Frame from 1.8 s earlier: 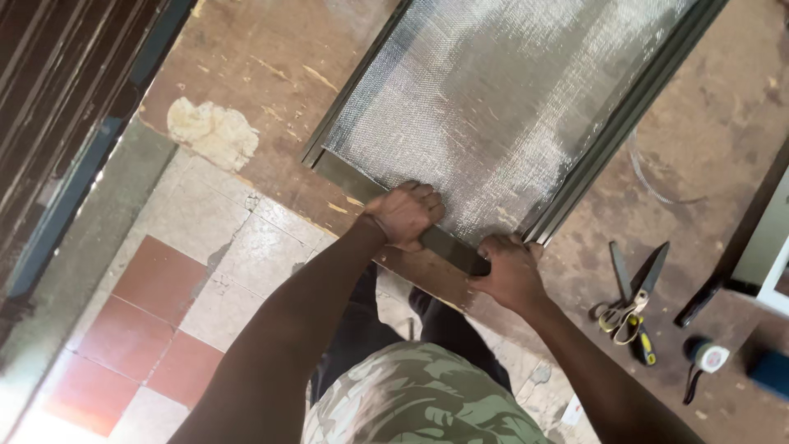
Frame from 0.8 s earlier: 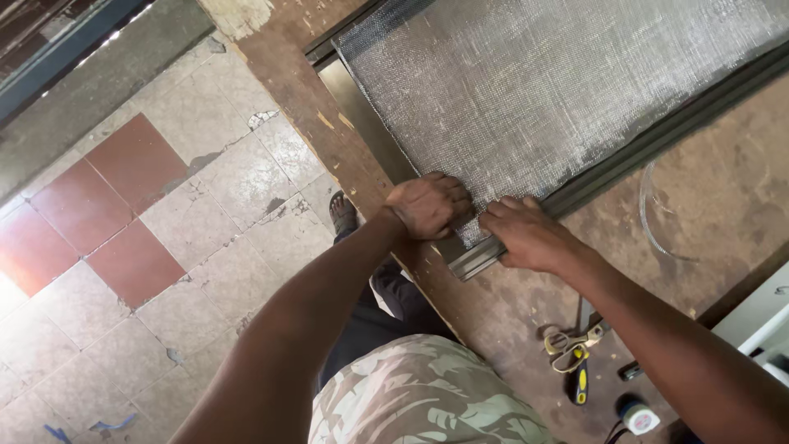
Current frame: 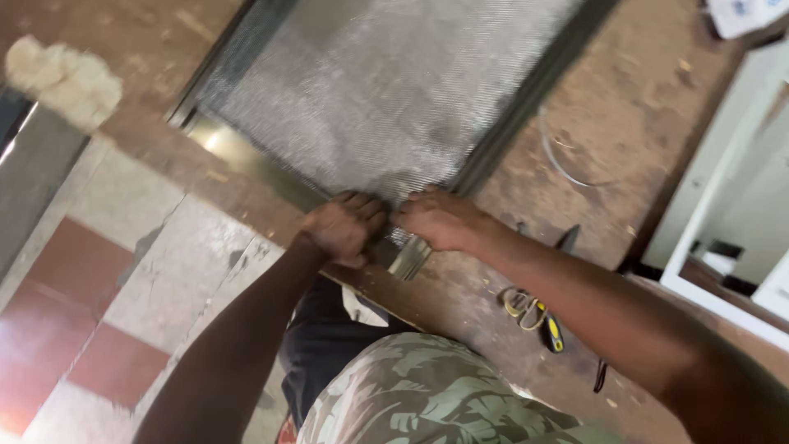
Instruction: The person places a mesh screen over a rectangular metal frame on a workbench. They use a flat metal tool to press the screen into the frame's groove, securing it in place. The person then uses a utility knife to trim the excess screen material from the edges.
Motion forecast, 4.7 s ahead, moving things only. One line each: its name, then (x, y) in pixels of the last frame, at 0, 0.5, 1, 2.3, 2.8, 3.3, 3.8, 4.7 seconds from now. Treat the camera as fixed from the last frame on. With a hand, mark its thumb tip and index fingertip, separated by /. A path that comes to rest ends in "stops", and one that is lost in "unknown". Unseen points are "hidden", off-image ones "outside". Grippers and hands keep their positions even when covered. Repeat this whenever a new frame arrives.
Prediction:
silver wire mesh sheet: (388, 80) (386, 80) (407, 68) (416, 61) (406, 97) (380, 104) (401, 90) (386, 107)
flat metal file with black and yellow handle: (542, 308) (535, 278) (538, 278) (467, 168) (451, 165) (386, 124) (358, 153) (394, 148)
left hand: (370, 255)/(381, 213) (364, 255)/(379, 218) (371, 235)/(379, 205) (382, 225)/(381, 211) (380, 229)/(386, 202) (377, 217)/(373, 203) (374, 226)/(373, 188) (378, 223)/(369, 204)
right hand: (427, 238)/(404, 226) (553, 313)/(564, 305) (542, 322)/(559, 306) (506, 133)/(504, 128) (477, 129)/(473, 128) (378, 107)/(378, 94) (348, 141)/(357, 131) (391, 130)/(395, 124)

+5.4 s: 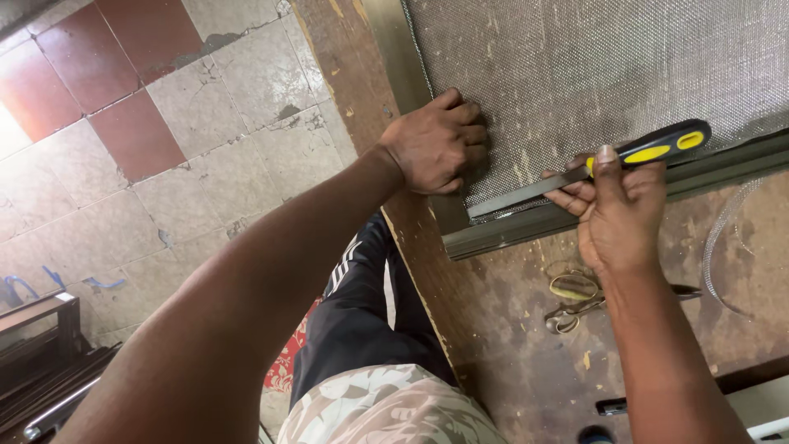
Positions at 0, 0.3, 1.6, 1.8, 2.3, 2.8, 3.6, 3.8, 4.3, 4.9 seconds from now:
silver wire mesh sheet: (592, 74) (596, 66) (619, 44) (619, 21) (588, 53) (608, 39) (631, 35) (619, 30) (604, 35) (599, 42)
flat metal file with black and yellow handle: (588, 169) (577, 145) (496, 98) (535, 75) (739, 68) (706, 277) (703, 297) stops
left hand: (460, 184)/(465, 158) (461, 188)/(485, 152) (460, 191)/(478, 155) (460, 188)/(472, 156) (463, 185)/(474, 160) (434, 191)/(466, 158) (409, 180)/(461, 152) (391, 107)/(428, 69) (404, 101)/(433, 77) (403, 106)/(431, 84)
right hand: (600, 150)/(602, 150) (582, 127)/(602, 106) (482, 77)/(487, 63) (521, 64)/(525, 52) (783, 50)/outside (685, 275)/(734, 289) (425, 218)/(461, 200) (422, 221)/(456, 206) (385, 169)/(455, 137) (394, 142)/(436, 124)

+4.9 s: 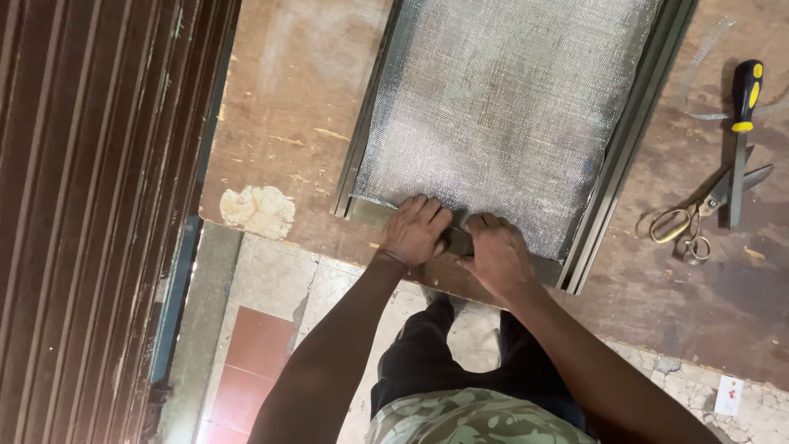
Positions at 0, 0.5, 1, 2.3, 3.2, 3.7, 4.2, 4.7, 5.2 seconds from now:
silver wire mesh sheet: (499, 111) (553, 70) outside (560, 12) (563, 20) (576, 10) (566, 7) outside outside
left hand: (443, 241)/(445, 216) (417, 227)/(418, 193) (407, 145)/(411, 127) (448, 60)/(437, 67) (444, 59)/(460, 53) (432, 49)/(449, 35) (429, 123)/(423, 128) (412, 106)/(412, 102) (397, 103)/(402, 99)
right hand: (462, 263)/(471, 230) (514, 273)/(520, 241) (493, 251)/(509, 230) (458, 247)/(447, 258) (448, 236)/(430, 243) (435, 237)/(419, 247) (426, 237)/(417, 249) (416, 235)/(420, 244) (416, 238)/(416, 243)

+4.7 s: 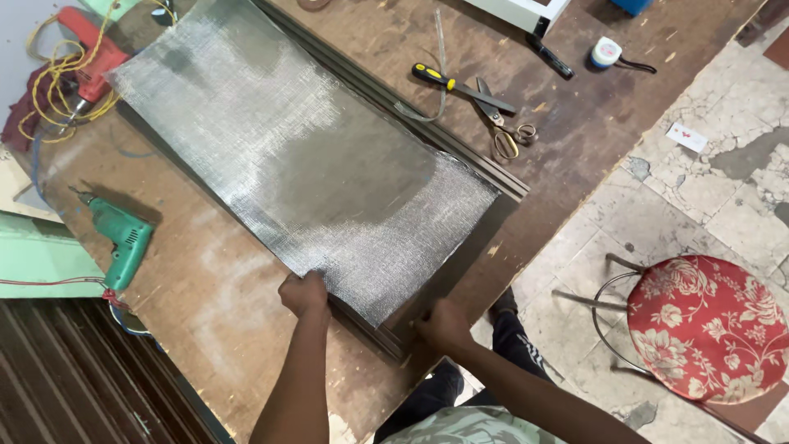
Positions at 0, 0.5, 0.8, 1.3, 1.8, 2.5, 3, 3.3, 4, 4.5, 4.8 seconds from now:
silver wire mesh sheet: (302, 148) (293, 152) (290, 150) (295, 153) (315, 141) (337, 167) (334, 188) (336, 198) (330, 176) (323, 171) (306, 154)
left hand: (317, 273)/(314, 271) (309, 282)/(308, 276) (300, 279)/(302, 278) (330, 294)/(313, 285) (287, 278)/(282, 280) (461, 330)/(470, 288) (460, 338)/(476, 286) (466, 340)/(477, 291) (458, 260)/(429, 230) (405, 233)/(391, 215) (335, 295)/(301, 288)
right hand: (414, 323)/(424, 324) (416, 324)/(421, 327) (417, 325)/(422, 324) (416, 325)/(423, 323) (415, 323)/(420, 325) (478, 214)/(487, 208) (463, 220)/(472, 208) (453, 219)/(466, 209) (435, 143)/(441, 151) (430, 157)/(431, 158) (434, 148)/(440, 146)

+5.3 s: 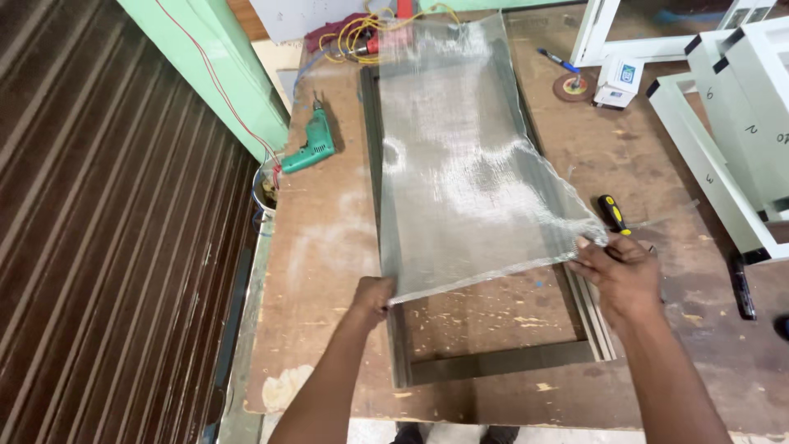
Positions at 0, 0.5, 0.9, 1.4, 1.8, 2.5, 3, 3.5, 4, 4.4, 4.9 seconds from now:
silver wire mesh sheet: (462, 160) (499, 208) (537, 261) (444, 270) (408, 273) (384, 273) (397, 268) (406, 265) (365, 254) stops
left hand: (397, 278)/(397, 291) (448, 315)/(450, 331) (437, 241)/(446, 240) (387, 337)/(377, 326) (419, 378)/(418, 389) (562, 355)/(571, 339) (565, 360)/(563, 336) (565, 323)/(565, 318) (505, 308)/(505, 300) (506, 307)/(506, 298) (511, 314)/(509, 310)
right hand: (591, 248)/(592, 240) (505, 332)/(505, 330) outside/(634, 436) (645, 367)/(633, 360) (601, 296)/(597, 295) (631, 364)/(630, 347) (599, 357)/(592, 340) (606, 345)/(603, 332) (539, 317)/(536, 307) (531, 314)/(528, 308) (530, 313)/(529, 308)

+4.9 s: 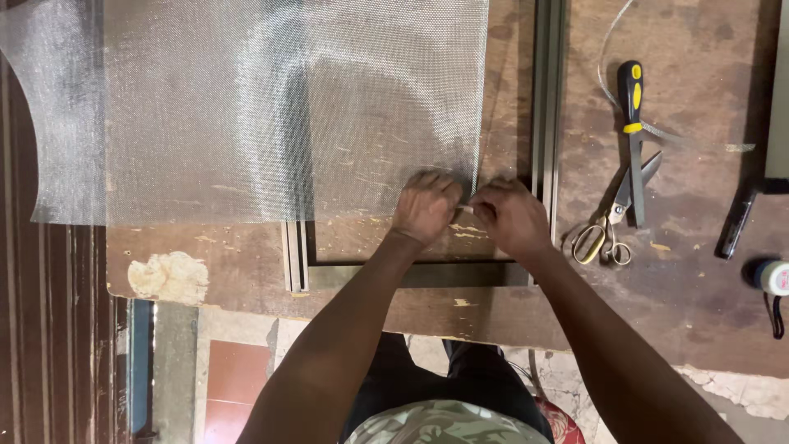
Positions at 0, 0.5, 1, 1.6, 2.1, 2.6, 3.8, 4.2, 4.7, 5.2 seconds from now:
silver wire mesh sheet: (253, 105) (241, 95) (247, 102) (248, 99) (247, 97) (246, 99) (260, 98) (265, 94) (276, 93) (291, 90)
left hand: (454, 202)/(452, 198) (437, 217)/(438, 189) (424, 215)/(420, 186) (418, 188)/(419, 188) (382, 199)/(384, 183) (383, 187)/(387, 185) (362, 188)/(362, 188) (363, 189)/(366, 184) (350, 202)/(347, 188) (354, 193)/(351, 196)
right hand: (476, 207)/(476, 201) (475, 204)/(479, 196) (451, 213)/(439, 205) (448, 204)/(446, 201) (409, 213)/(406, 204) (413, 192)/(413, 191) (387, 199)/(388, 192) (387, 192)/(392, 190) (373, 209)/(372, 200) (379, 200)/(380, 197)

